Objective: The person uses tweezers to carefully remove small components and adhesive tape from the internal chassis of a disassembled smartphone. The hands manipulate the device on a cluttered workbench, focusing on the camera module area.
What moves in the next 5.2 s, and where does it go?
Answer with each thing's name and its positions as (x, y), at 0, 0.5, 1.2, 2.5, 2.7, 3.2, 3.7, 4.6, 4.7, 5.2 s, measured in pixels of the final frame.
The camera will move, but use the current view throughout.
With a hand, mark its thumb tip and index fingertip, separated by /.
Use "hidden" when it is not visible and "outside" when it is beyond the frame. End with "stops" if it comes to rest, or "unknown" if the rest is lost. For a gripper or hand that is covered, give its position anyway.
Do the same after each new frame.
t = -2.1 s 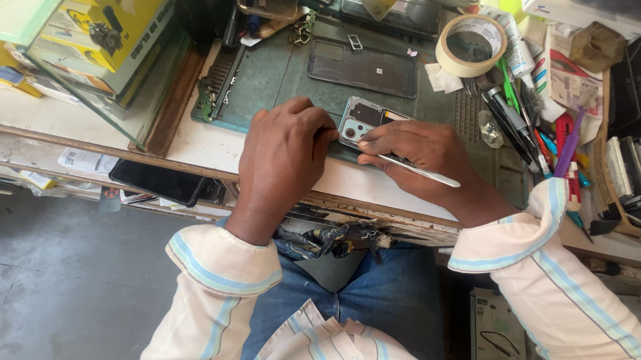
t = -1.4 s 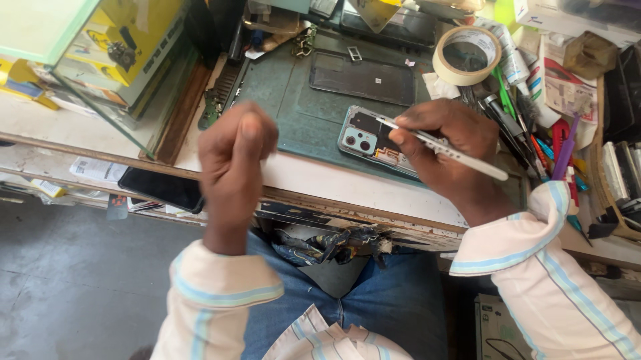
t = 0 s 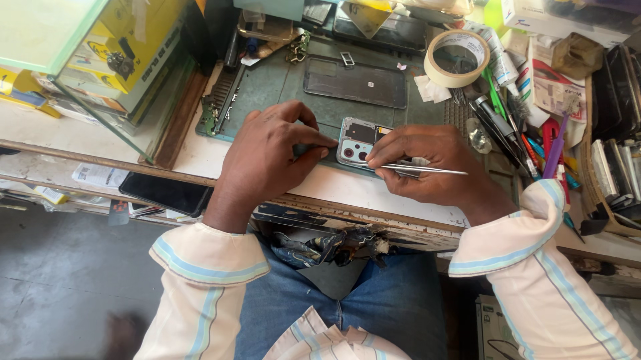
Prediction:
metal tweezers: (411, 168) (411, 168) (411, 167) (410, 170) (410, 171) (412, 164) (415, 164) (414, 163) (426, 146) (428, 134)
left hand: (320, 151)/(329, 144) (323, 152)/(331, 145) (323, 152)/(330, 144) (322, 153)/(329, 144) (323, 153)/(331, 144) (322, 152)/(331, 145) (323, 153)/(331, 145) (332, 155)/(319, 155) (322, 136)/(307, 146) (319, 180)/(302, 176)
right hand: (380, 178)/(376, 165) (380, 180)/(375, 167) (379, 178)/(376, 168) (381, 181)/(377, 170) (380, 182)/(376, 171) (379, 172)/(373, 164) (380, 167)/(377, 159) (381, 172)/(378, 157) (397, 152)/(395, 137) (399, 134)/(402, 120)

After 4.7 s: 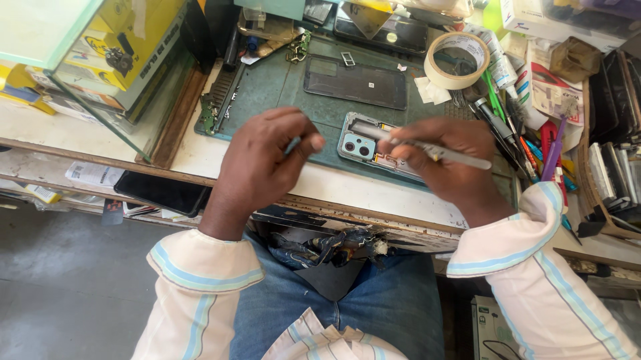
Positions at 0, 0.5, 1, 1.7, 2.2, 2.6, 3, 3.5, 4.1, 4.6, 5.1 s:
metal tweezers: (426, 147) (427, 135) (449, 114) (488, 97) (490, 98) (498, 122) (495, 123) (494, 126) (492, 136) (498, 133) (507, 132)
opened light-blue smartphone: (389, 149) (389, 149) (389, 149) (377, 144) stops
left hand: (322, 136)/(306, 146) (318, 180)/(301, 177) (340, 164)/(328, 115) (338, 171)/(327, 101) (325, 163)/(318, 97) (326, 164)/(330, 102) (327, 165)/(333, 102) (328, 164)/(334, 102) (326, 166)/(334, 104) (329, 165)/(335, 102) (331, 168)/(338, 100)
right hand: (397, 153)/(394, 138) (399, 134)/(401, 121) (428, 104)/(429, 90) (472, 80)/(471, 66) (461, 92)/(468, 75) (469, 124)/(465, 121) (459, 125)/(461, 122) (457, 132)/(460, 123) (451, 141)/(461, 133) (454, 136)/(462, 128) (463, 129)/(474, 124)

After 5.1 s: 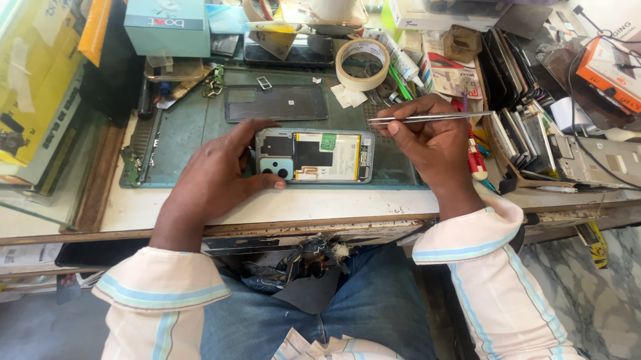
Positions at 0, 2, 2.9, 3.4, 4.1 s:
metal tweezers: (429, 118) hidden (603, 164) (585, 172) (492, 138)
small white scrap of tape: hidden (472, 286) (445, 195) (433, 157) (306, 255)
left hand: (281, 188)/(271, 123) (463, 313)/(466, 267) (435, 216)/(433, 215) (436, 195)/(436, 182) (297, 254)/(305, 253)

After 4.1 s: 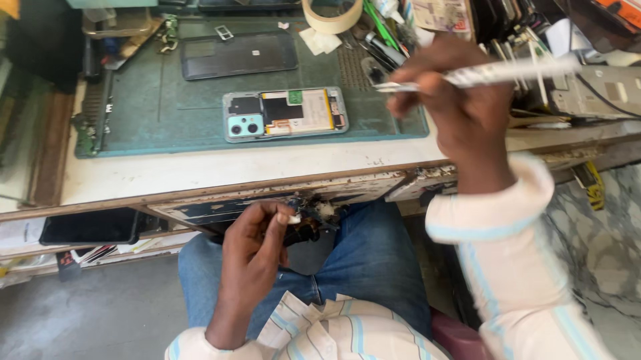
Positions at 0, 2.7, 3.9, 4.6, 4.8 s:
metal tweezers: (476, 75) (337, 22) (304, 55) (328, 59) (309, 72)
opened light-blue smartphone: (285, 114) (285, 114) (301, 116) (303, 122) (303, 122)
left hand: (285, 218)/(293, 216) outside (280, 160)/(246, 92) (258, 159)/(223, 110) (264, 161)/(232, 116)
right hand: (422, 82)/(402, 78) (308, 43)/(305, 50) (297, 61)/(283, 48) (300, 81)/(289, 65) (288, 103)/(277, 90)

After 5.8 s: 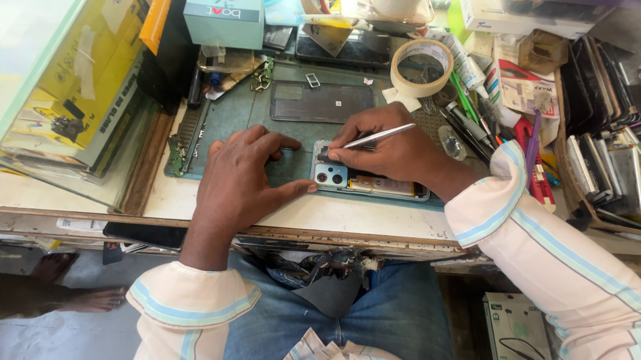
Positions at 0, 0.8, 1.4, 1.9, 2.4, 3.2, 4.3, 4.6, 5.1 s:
left hand: (316, 192)/(292, 148) (311, 192)/(288, 131) (311, 174)/(293, 147) (317, 182)/(295, 159) stops

